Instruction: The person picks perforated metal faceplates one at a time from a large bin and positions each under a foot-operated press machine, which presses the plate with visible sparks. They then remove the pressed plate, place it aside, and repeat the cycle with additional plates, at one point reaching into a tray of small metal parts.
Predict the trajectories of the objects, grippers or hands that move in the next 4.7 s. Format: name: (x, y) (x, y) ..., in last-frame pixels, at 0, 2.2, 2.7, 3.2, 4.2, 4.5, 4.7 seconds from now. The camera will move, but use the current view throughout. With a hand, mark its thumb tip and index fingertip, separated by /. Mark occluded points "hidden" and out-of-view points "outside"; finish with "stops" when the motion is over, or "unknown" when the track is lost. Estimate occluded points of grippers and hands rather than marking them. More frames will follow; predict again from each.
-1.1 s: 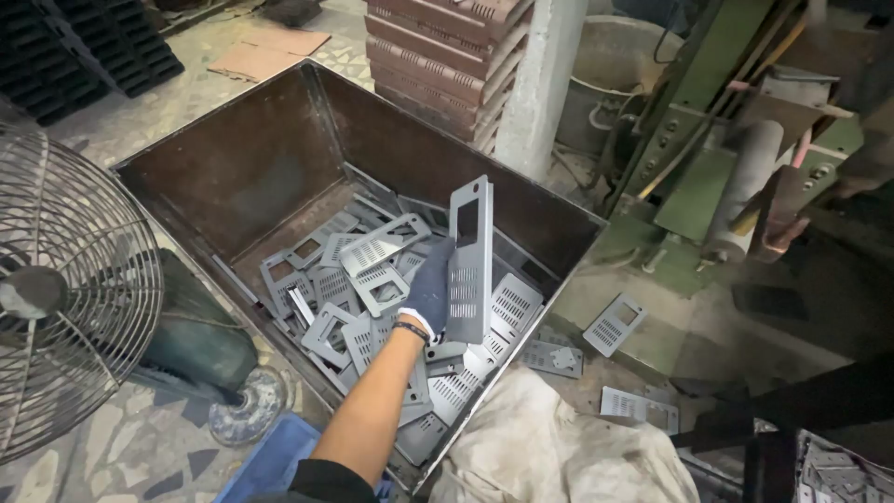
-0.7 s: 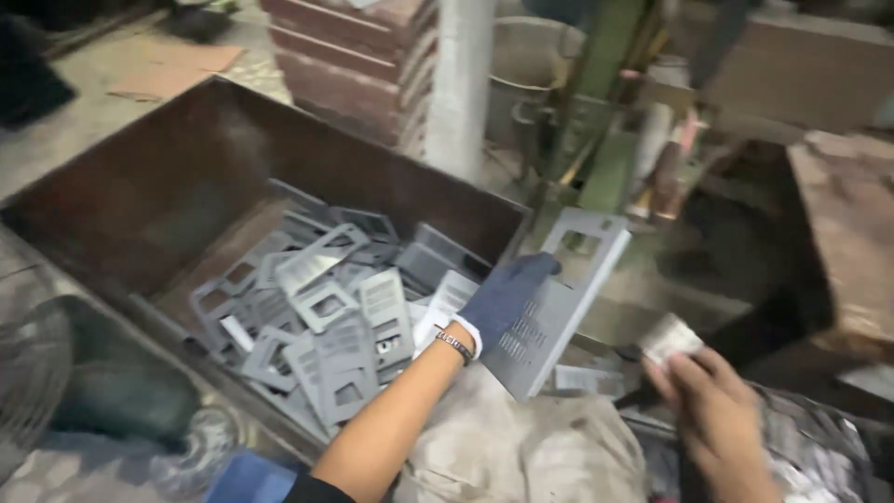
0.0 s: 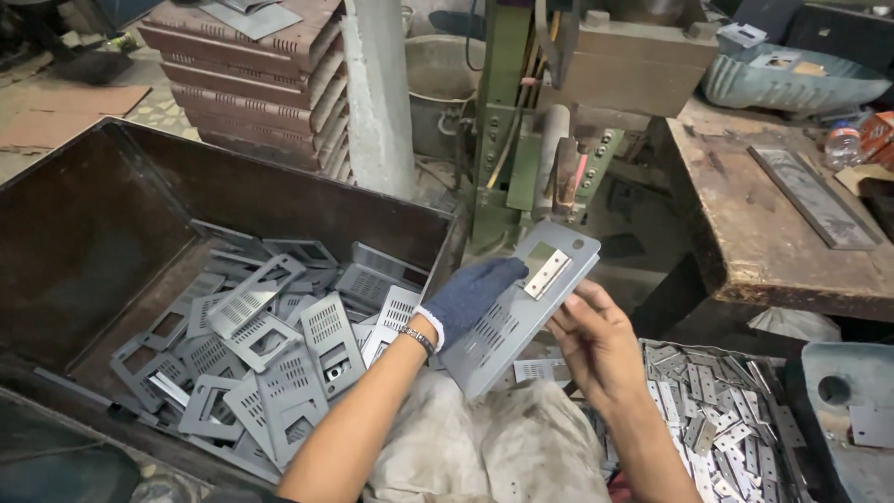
perforated gray metal faceplate: (521, 307) (454, 256) (453, 257) (470, 253) (495, 243) stops
small metal hinge: (546, 272) (486, 272) (486, 272) (504, 273) (532, 264) stops
left hand: (515, 270)/(528, 268) (454, 281)/(463, 274) (454, 284)/(461, 276) (468, 285)/(476, 279) (504, 268)/(501, 257) (501, 264)/(500, 253) (493, 264)/(494, 249)

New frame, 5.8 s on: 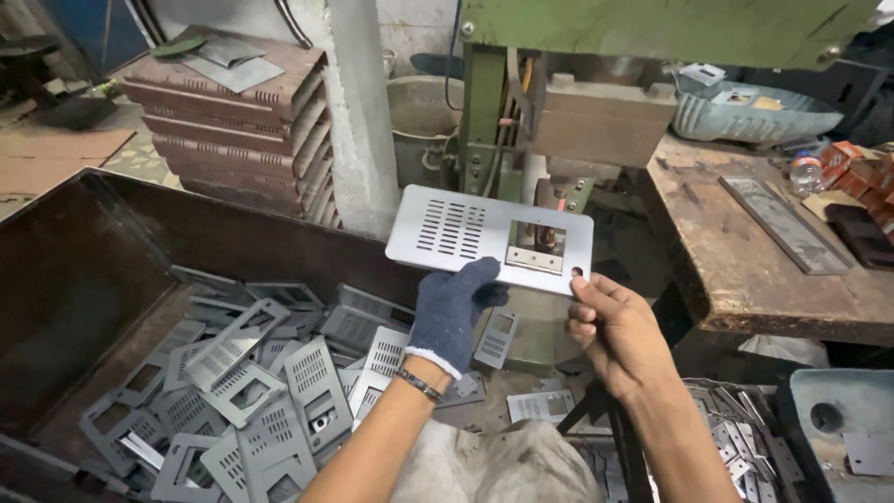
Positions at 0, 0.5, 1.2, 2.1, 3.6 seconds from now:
perforated gray metal faceplate: (490, 240) (512, 191) (517, 196) (531, 197) (502, 196)
small metal hinge: (535, 260) (549, 205) hidden hidden hidden
left hand: (486, 261)/(493, 257) (513, 198)/(517, 198) (515, 204)/(512, 203) (517, 204)/(514, 200) (486, 205)/(484, 200)
right hand: (580, 277)/(573, 282) (595, 215)/(591, 218) (598, 217)/(593, 220) (611, 220)/(611, 226) (581, 215)/(578, 219)

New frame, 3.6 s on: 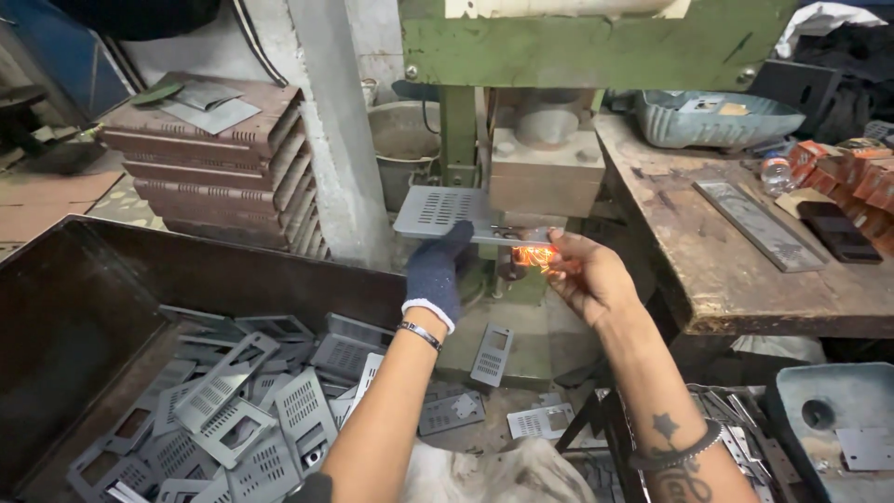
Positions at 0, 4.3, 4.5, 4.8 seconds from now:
perforated gray metal faceplate: (479, 219) hidden (573, 405) (545, 329)
small metal hinge: hidden hidden (538, 431) (521, 352)
small square metal cover plate: (866, 449) outside (793, 351) (585, 365)
right hand: (558, 233)/(555, 238) (860, 398)/outside (746, 378)/(771, 342) (564, 393)/(588, 325)

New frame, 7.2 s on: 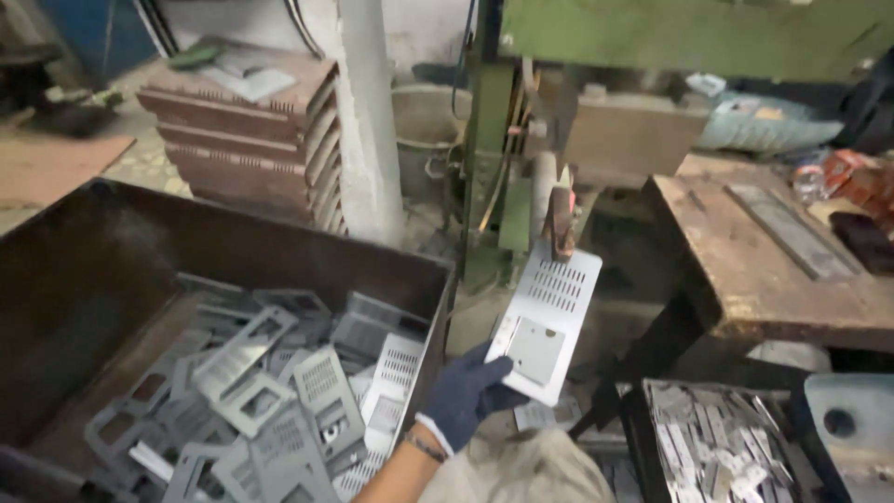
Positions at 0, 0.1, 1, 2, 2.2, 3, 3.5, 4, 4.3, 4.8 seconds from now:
perforated gray metal faceplate: (546, 321) (548, 322) (558, 337) (552, 338) (552, 338) (629, 311) (582, 235) (583, 234) (582, 235) (582, 224)
small metal hinge: (508, 340) (509, 340) (520, 350) (517, 348) (518, 349) (590, 322) (549, 242) (548, 236) (552, 239) (553, 231)
small square metal cover plate: (535, 351) (536, 353) (547, 367) (543, 364) (544, 364) (620, 341) (583, 249) (585, 243) (583, 248) (584, 239)
left hand: (501, 361)/(514, 343) (504, 361)/(517, 344) (512, 373)/(519, 358) (512, 369)/(516, 356) (512, 369)/(516, 357) (587, 345)/(590, 331) (562, 255)/(568, 251) (561, 251)/(564, 250) (556, 267)/(551, 250) (557, 256)/(557, 243)

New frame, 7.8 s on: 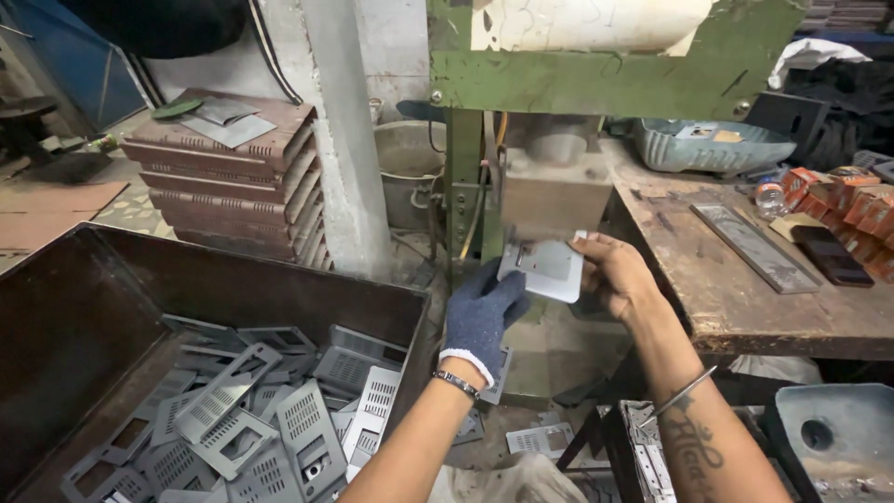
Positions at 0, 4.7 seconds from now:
left hand: (518, 278)/(516, 262) (304, 350)/(324, 337)
right hand: (576, 240)/(577, 240) (633, 440)/(614, 441)

